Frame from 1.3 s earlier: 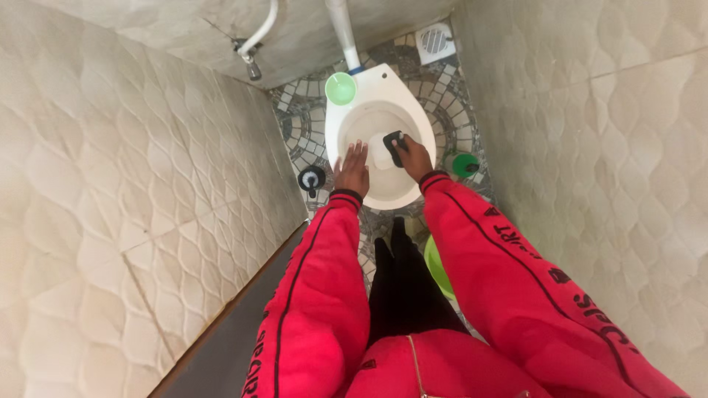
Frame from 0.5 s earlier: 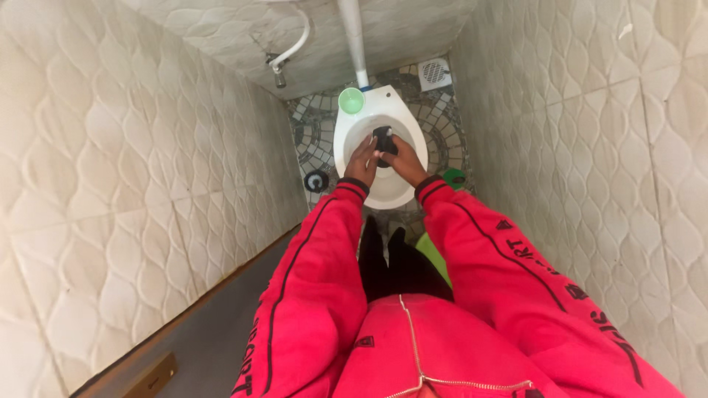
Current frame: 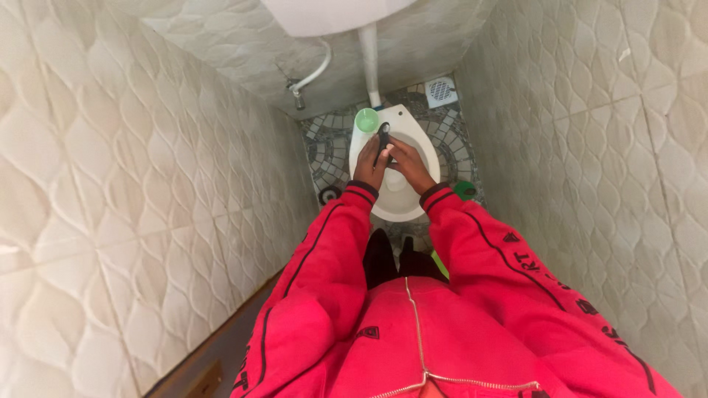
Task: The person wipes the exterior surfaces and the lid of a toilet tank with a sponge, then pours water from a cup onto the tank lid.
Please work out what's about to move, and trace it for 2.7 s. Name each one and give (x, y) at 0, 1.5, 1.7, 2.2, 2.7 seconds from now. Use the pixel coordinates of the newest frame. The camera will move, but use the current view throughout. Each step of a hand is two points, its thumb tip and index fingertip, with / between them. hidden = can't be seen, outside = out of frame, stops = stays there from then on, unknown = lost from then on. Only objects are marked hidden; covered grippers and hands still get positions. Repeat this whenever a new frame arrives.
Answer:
black sponge: (383, 142) (403, 85) (406, 72) (404, 43) (398, 32)
left hand: (385, 152)/(378, 136) (362, 79)/(365, 76) (365, 64)/(368, 60) (397, 51)/(395, 30) (390, 43)/(387, 16)
right hand: (392, 147)/(383, 137) (437, 73)/(434, 66) (437, 63)/(432, 57) (429, 55)/(415, 40) (405, 56)/(398, 39)

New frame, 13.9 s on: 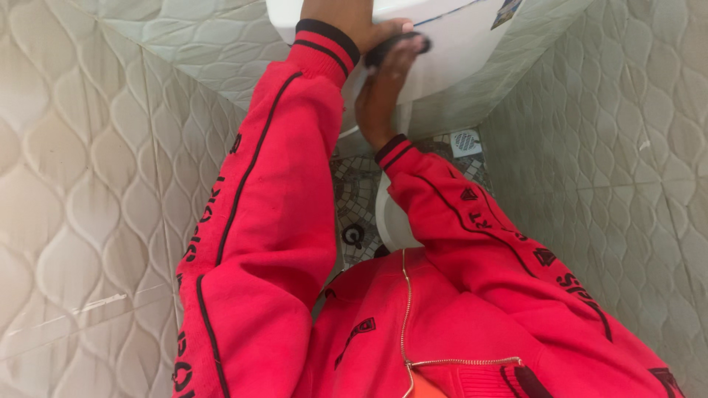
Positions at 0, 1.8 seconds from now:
black sponge: (395, 46) (422, 48)
left hand: (409, 24)/(364, 8) (383, 44)/(365, 17)
right hand: (377, 71)/(403, 44) (405, 63)/(441, 43)

